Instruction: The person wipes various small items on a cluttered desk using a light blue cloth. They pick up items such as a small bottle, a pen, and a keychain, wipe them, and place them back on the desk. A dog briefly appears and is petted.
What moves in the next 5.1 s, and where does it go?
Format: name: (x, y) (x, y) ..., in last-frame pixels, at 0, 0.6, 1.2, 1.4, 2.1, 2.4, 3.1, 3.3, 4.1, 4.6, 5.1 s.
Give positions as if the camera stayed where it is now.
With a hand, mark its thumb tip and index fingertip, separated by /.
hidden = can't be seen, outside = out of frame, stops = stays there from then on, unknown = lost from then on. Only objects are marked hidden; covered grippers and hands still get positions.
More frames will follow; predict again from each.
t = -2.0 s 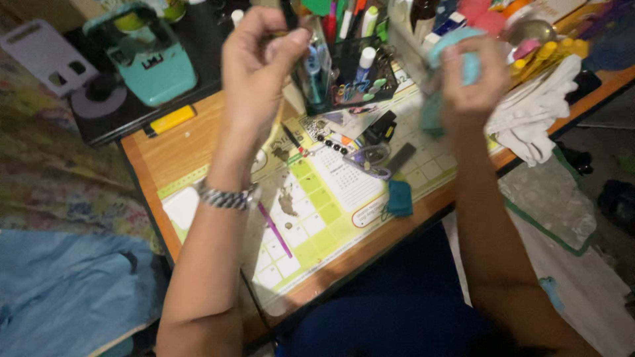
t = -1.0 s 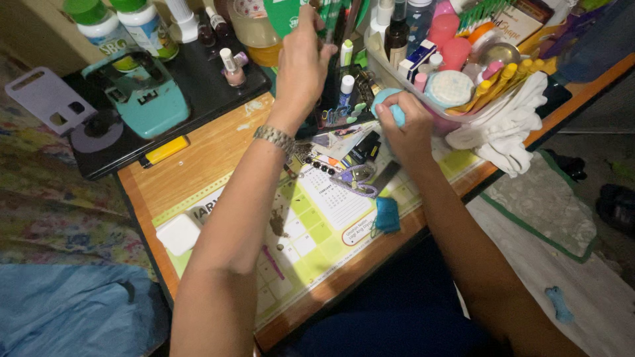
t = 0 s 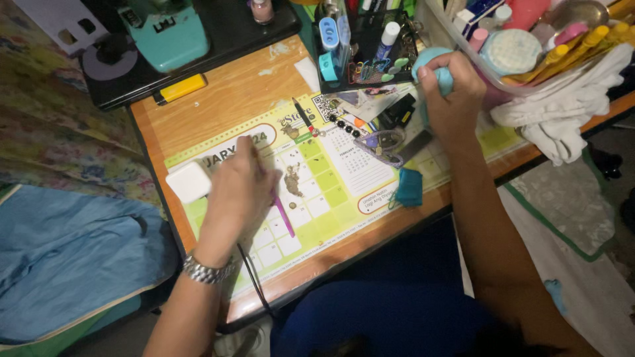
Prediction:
light blue cloth: (435, 71) (420, 49) (414, 78) (432, 59) (443, 58) (441, 65) (450, 64) (477, 50) (427, 84) (476, 53) (444, 68)
purple paintbrush: (280, 208) (329, 146) (398, 61) outside outside stops
short black and red pencil: (305, 118) (305, 118) (305, 118) (305, 118) (305, 118) (305, 118) (302, 121) (333, 111) (412, 67) (330, 13) (348, 21)
left hand: (275, 173)/(253, 154) (380, 98)/(378, 83) (381, 57)/(385, 57) outside outside (355, 13)/outside (312, 102)/(302, 81) (330, 85)/(328, 65) (407, 49)/(404, 38) (334, 1)/(343, 11) (343, 26)/(339, 16)
right hand: (425, 69)/(433, 72) (411, 104)/(428, 65) (397, 104)/(404, 82) (423, 75)/(427, 62) (434, 66)/(440, 56) (429, 72)/(437, 60) (446, 68)/(452, 56) (473, 64)/(481, 45) (415, 87)/(426, 76) (474, 47)/(476, 47) (441, 70)/(446, 63)

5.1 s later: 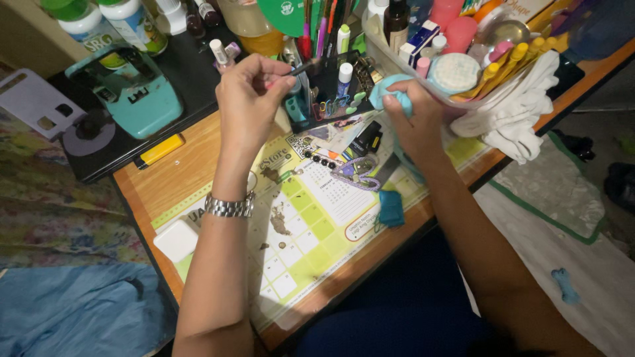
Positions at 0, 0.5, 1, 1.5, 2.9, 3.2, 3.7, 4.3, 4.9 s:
short black and red pencil: (296, 70) (312, 33) (321, 32) hidden (323, 58) (339, 82) hidden hidden hidden
left hand: (290, 77)/(285, 69) (314, 34)/(300, 10) (320, 39)/(315, 25) (339, 39)/(331, 32) (318, 49)/(313, 48) (338, 72)/(331, 70) (355, 67)/(347, 63) (345, 81)/(334, 80) (366, 94)/(329, 99)

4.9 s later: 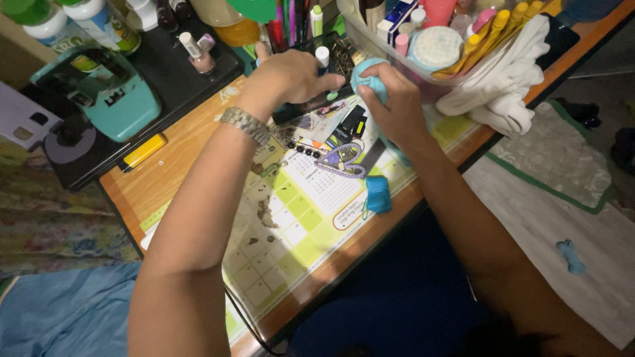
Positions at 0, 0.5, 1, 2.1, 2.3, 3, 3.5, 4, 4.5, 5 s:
short black and red pencil: hidden hidden hidden (244, 55) (234, 44) (261, 59) (266, 62) stops
left hand: (344, 80)/(307, 88) (313, 47)/(320, 37) (342, 40)/(346, 31) (242, 70)/(234, 52) (230, 58)/(223, 35) (260, 70)/(242, 40) (262, 89)/(252, 96) (281, 100)/(265, 87) (280, 100)/(265, 86) (317, 148)/(325, 146)

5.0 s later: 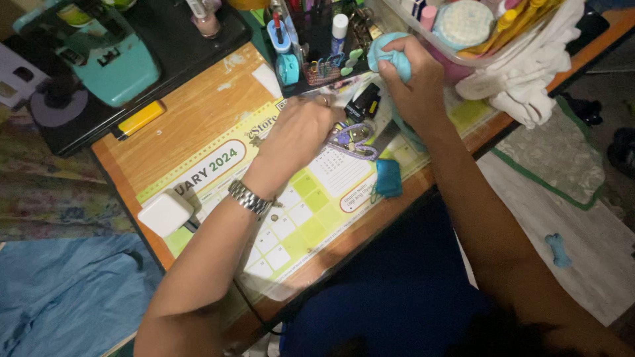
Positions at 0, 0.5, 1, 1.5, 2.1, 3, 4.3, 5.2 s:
light blue cloth: (390, 57) (396, 52) (383, 46) (408, 49) (436, 31) (432, 30) (403, 24) (407, 22)
black USB flash drive: (362, 100) (362, 100) (362, 100) (362, 100) (362, 100) (362, 100) (371, 54) (379, 53)
small metal clip: hidden (344, 93) (366, 66) (348, 18) hidden hidden hidden hidden
left hand: (332, 126)/(339, 125) (343, 101)/(337, 96) (368, 64)/(363, 64) (338, 23)/(329, 19) (362, 24)/(370, 19) (365, 14)/(371, 12) (388, 65)/(379, 37) (387, 59)/(393, 40)
right hand: (382, 63)/(390, 49) (392, 59)/(400, 42) (374, 75)/(379, 49) (413, 51)/(417, 52) (431, 47)/(441, 37) (423, 48)/(434, 38) (391, 69)/(395, 39) (405, 68)/(402, 27)

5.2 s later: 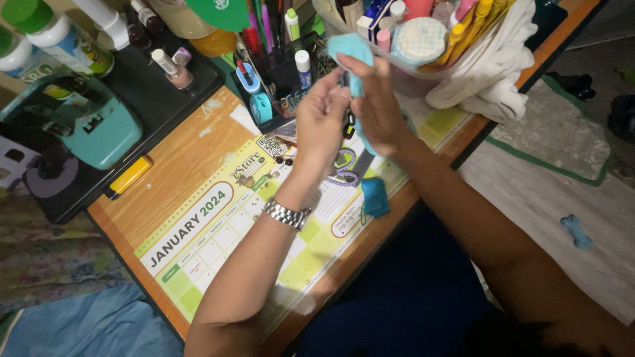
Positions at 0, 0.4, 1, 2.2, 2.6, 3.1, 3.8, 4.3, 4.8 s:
light blue cloth: (351, 58) (361, 68) (364, 60) (368, 103) (365, 95) (367, 85) (357, 85) (358, 86) (352, 87)
black USB flash drive: (344, 79) (350, 87) (348, 109) (340, 91) (332, 75) (198, 55) (230, 84) (219, 76) (217, 79)
left hand: (345, 89)/(348, 70) (362, 105)/(364, 79) (337, 83)/(355, 81) (323, 73)/(327, 71) (323, 71)/(321, 66) (201, 57)/(195, 51) (236, 84)/(221, 83) (226, 76)/(206, 74) (225, 75)/(207, 75)
right hand: (359, 96)/(348, 62) (375, 70)/(364, 67) (363, 83)/(360, 65) (351, 94)/(355, 83) (363, 81)/(363, 77) (364, 78)/(366, 73) (348, 90)/(351, 81) stops

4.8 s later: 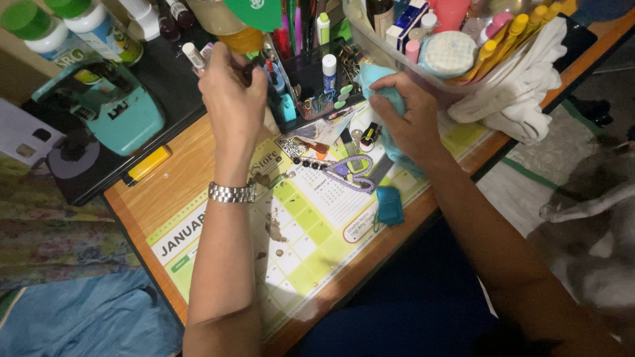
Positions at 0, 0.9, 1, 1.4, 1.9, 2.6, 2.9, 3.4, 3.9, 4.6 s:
light blue cloth: (382, 93) (381, 93) (381, 93) (381, 94) (382, 93) (381, 93) (379, 95) (379, 96) (378, 93) (356, 85)
black USB flash drive: (248, 73) (259, 88) (259, 88) (265, 92) (273, 98) (276, 105) hidden hidden hidden hidden
dark brown hair clip: (313, 145) (313, 145) (313, 145) (313, 145) (313, 145) (313, 145) (313, 145) (313, 145) (325, 144) (341, 123)
left hand: (257, 70)/(240, 68) (278, 100)/(259, 84) (275, 99)/(260, 88) (259, 88)/(254, 86) (282, 109)/(270, 96) (292, 126)/(269, 97) (293, 126)/(269, 95) (281, 119)/(269, 105) (316, 153)/(327, 143) (345, 95)/(340, 94)
right hand: (373, 98)/(377, 89) (371, 100)/(375, 90) (371, 99)/(375, 91) (370, 100)/(374, 91) (372, 99)/(376, 89) (370, 100)/(374, 91) (368, 101)/(373, 92) (368, 101)/(372, 92) (368, 102)/(373, 94) (348, 124)/(355, 89)

